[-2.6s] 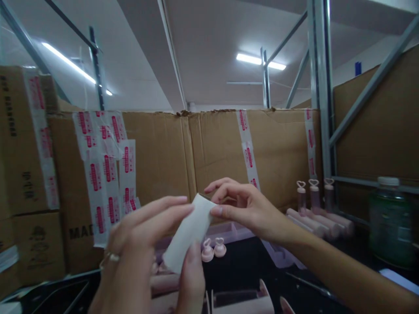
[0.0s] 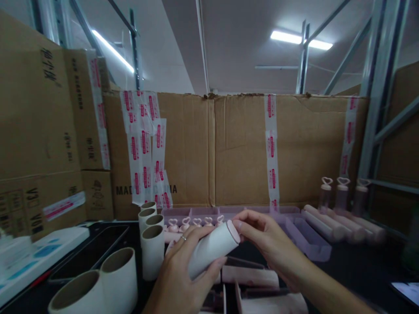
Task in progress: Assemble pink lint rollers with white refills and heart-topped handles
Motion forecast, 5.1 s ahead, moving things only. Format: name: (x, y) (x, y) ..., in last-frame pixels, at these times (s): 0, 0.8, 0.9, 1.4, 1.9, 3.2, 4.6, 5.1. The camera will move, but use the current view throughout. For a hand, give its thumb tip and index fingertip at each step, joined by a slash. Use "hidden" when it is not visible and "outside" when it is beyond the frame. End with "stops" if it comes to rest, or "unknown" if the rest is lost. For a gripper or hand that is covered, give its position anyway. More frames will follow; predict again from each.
white lint refill roll: (213, 248) (212, 253) (212, 252) (201, 243) (200, 237) (198, 233) (211, 264) (185, 255)
round pink end plug: hidden hidden hidden (236, 231) (234, 232) (229, 238) (214, 309) (182, 289)
left hand: (216, 255)/(215, 231) (217, 261)/(218, 233) (216, 259)/(217, 230) (203, 225)/(187, 214) (199, 222)/(186, 213) (201, 224)/(182, 218) (212, 237)/(205, 217) (187, 230)/(199, 238)
right hand: (232, 222)/(232, 229) (228, 224)/(220, 227) (227, 224)/(219, 227) (238, 225)/(234, 221) (235, 233)/(240, 227) (223, 256)/(221, 231) outside/(218, 214) unknown

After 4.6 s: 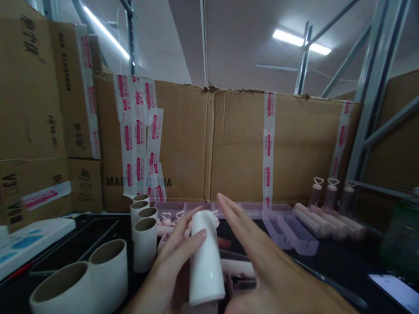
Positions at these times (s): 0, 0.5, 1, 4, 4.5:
white lint refill roll: (206, 257) (179, 248) (192, 242) hidden (173, 244)
round pink end plug: (208, 301) (176, 281) (198, 273) hidden hidden
left hand: (208, 231)/(200, 211) (182, 223)/(195, 231) (194, 219)/(192, 217) unknown

